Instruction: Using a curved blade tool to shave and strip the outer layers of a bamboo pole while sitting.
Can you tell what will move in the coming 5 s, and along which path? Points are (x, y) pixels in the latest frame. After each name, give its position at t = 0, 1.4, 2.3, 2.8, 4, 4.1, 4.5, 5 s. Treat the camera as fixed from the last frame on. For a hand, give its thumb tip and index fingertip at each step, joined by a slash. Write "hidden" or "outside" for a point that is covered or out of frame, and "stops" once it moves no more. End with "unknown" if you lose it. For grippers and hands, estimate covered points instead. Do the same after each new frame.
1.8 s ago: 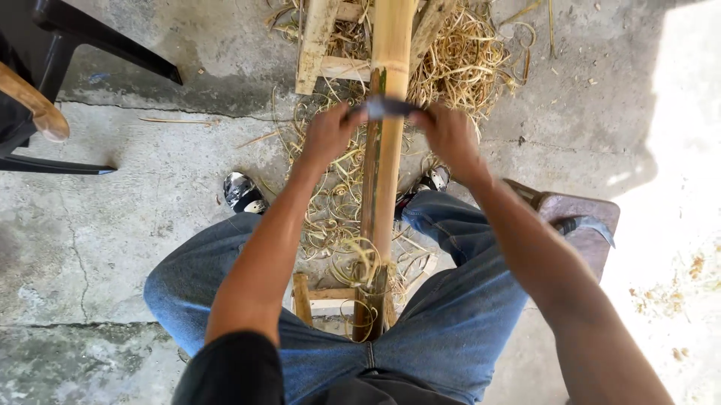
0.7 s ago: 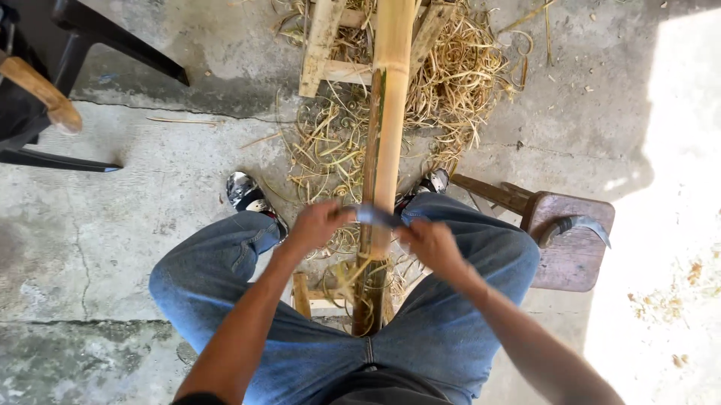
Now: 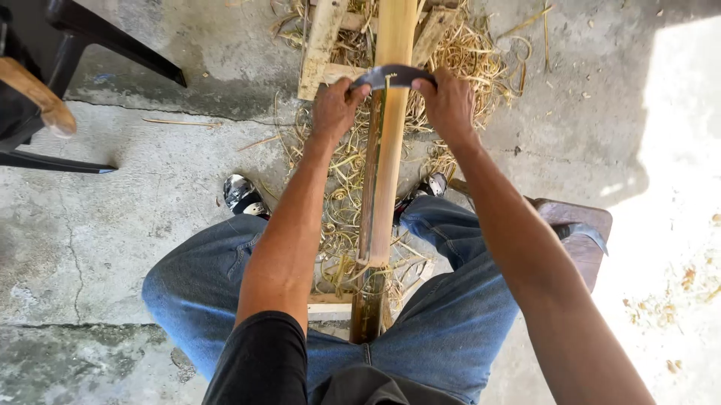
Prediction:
curved sickle blade: (388, 75) (382, 134) (405, 65) (394, 205) hidden hidden hidden (238, 193)
long bamboo pole: (384, 146) (384, 146) (384, 146) (384, 146) (400, 104) (398, 101) (396, 102) (396, 126)
left hand: (367, 88)/(356, 100) (361, 144)/(353, 152) (380, 80)/(362, 88) (371, 212)/(354, 213) unknown
right hand: (417, 82)/(429, 92) (409, 146)/(424, 158) (429, 74)/(441, 79) (413, 215)/(426, 216) (353, 280)/(352, 257) (341, 275)/(336, 264) (358, 269)/(362, 260) (364, 249)/(397, 235)

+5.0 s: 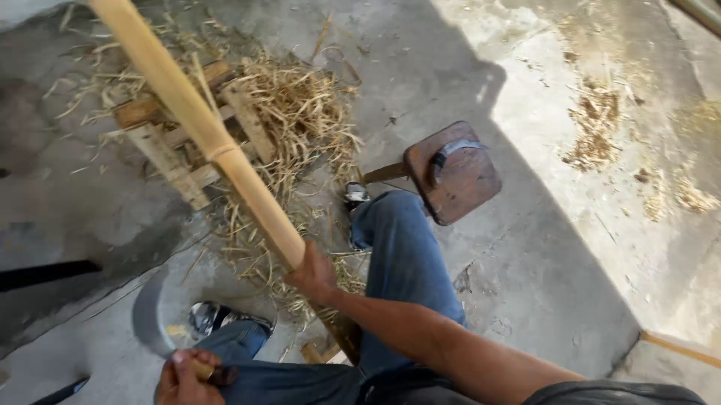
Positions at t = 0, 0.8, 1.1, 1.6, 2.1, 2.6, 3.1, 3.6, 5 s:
curved sickle blade: (148, 318) (244, 186) (207, 118) (235, 171) (331, 334) (243, 188) (219, 151) (272, 231) (272, 241)
long bamboo pole: (242, 177) (239, 191) stops
left hand: (211, 383)/(224, 385) (229, 203)/(228, 219) (196, 131)/(186, 152) (221, 185)/(209, 205) (317, 347)/(304, 367) (233, 200)/(223, 221) (210, 161)/(196, 176) (259, 246)/(250, 264) (261, 256)/(253, 276)
right hand: (286, 277)/(303, 246) (258, 170)/(262, 155) (227, 118)/(241, 117) (255, 171)/(268, 166) (350, 330)/(358, 330) (264, 182)/(267, 180) (237, 142)/(242, 139) (287, 230)/(304, 224) (292, 232)/(305, 234)

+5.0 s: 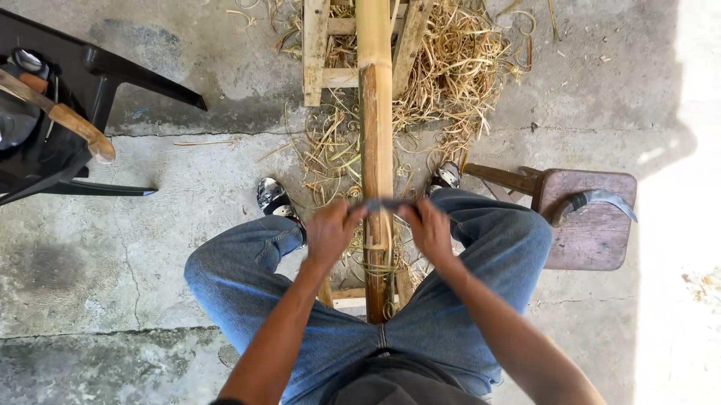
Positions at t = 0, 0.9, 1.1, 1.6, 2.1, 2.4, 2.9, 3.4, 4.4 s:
curved sickle blade: (380, 205) (374, 72) (373, 136) (375, 139) (376, 57) (377, 127) (372, 160) (364, 48) (368, 148)
left hand: (364, 213)/(344, 224) (357, 85)/(343, 101) (354, 145)/(345, 160) (356, 146)/(342, 164) (359, 64)/(342, 81) (358, 138)/(350, 154) (353, 172)/(344, 186) (351, 68)/(342, 90) (352, 162)/(344, 178)
right hand: (403, 210)/(410, 216) (394, 72)/(410, 77) (401, 136)/(410, 143) (400, 141)/(409, 149) (396, 55)/(410, 58) (404, 127)/(414, 135) (396, 157)/(409, 164) (386, 42)/(399, 48) (389, 144)/(404, 152)

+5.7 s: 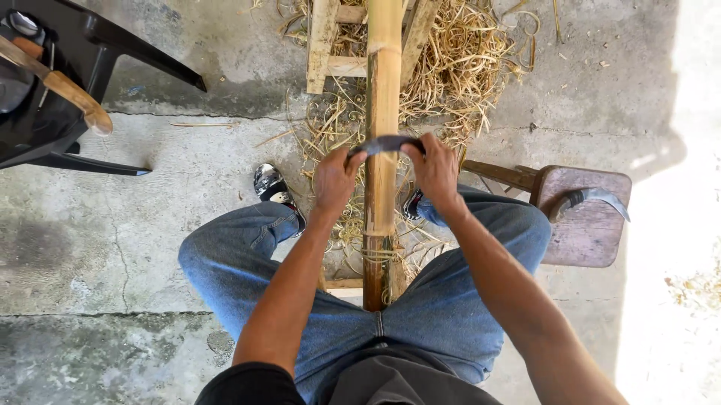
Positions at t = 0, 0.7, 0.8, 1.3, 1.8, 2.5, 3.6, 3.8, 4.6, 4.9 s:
curved sickle blade: (382, 143) (388, 68) (392, 39) (386, 142) (378, 154) (371, 245) (380, 196) (369, 243) (299, 134) (363, 120)
long bamboo pole: (383, 121) (383, 121) (383, 121) (383, 121) (383, 121) (383, 121) (383, 121) (383, 121) (384, 134) (387, 91)
left hand: (364, 153)/(354, 165) (370, 75)/(354, 92) (374, 48)/(355, 64) (367, 152)/(349, 163) (356, 160)/(340, 174) (354, 244)/(335, 247) (361, 218)/(345, 222) (353, 253)/(337, 259) (290, 174)/(297, 194) (337, 143)/(333, 161)
right hand: (407, 143)/(419, 152) (414, 67)/(419, 74) (414, 44)/(421, 51) (409, 147)/(418, 154) (400, 154)/(406, 161) (394, 242)/(405, 248) (399, 197)/(407, 200) (396, 237)/(402, 240) (369, 217)/(370, 202) (441, 114)/(441, 116)

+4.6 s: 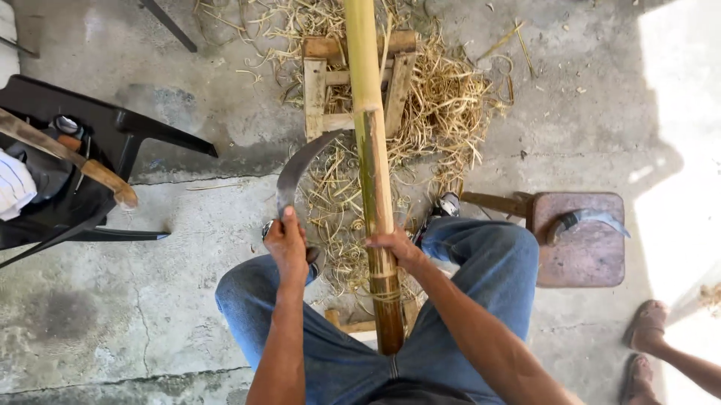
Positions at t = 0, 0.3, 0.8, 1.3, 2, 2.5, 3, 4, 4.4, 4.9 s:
curved sickle blade: (293, 171) (352, 150) (367, 38) (361, 66) (356, 87) (358, 84) (358, 102) (358, 142) (364, 80) (358, 93)
long bamboo pole: (373, 161) (368, 133) stops
left hand: (288, 209)/(297, 226) (330, 175)/(328, 191) (354, 48)/(339, 62) (349, 82)/(337, 96) (343, 104)/(338, 125) (345, 98)/(338, 118) (340, 116)/(335, 133) (343, 147)/(332, 160) (350, 91)/(335, 108) (342, 109)/(331, 128)
right hand: (368, 242)/(369, 226) (424, 137)/(426, 137) (385, 37)/(396, 41) (383, 56)/(393, 64) (377, 75)/(382, 80) (375, 74)/(383, 82) (375, 93)/(384, 97) (390, 139)/(397, 147) (387, 79)/(394, 86) (385, 91)/(393, 100)

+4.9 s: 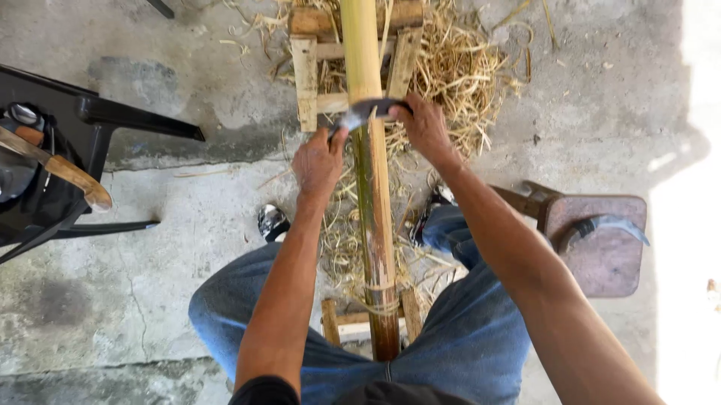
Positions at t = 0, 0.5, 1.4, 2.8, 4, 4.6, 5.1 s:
curved sickle blade: (363, 111) (369, 241) (368, 145) (374, 210) (371, 182) (369, 108) (380, 258)
left hand: (344, 132)/(333, 151) (352, 254)/(333, 271) (349, 161)/(333, 177) (362, 228)/(343, 242) (354, 196)/(341, 211) (353, 125)/(339, 138) (365, 271)/(344, 281)
right hand: (393, 109)/(403, 116) (404, 242)/(415, 245) (396, 149)/(405, 149) (406, 212)/(409, 213) (400, 179)/(405, 183) (395, 109)/(410, 113) (411, 261)/(422, 265)

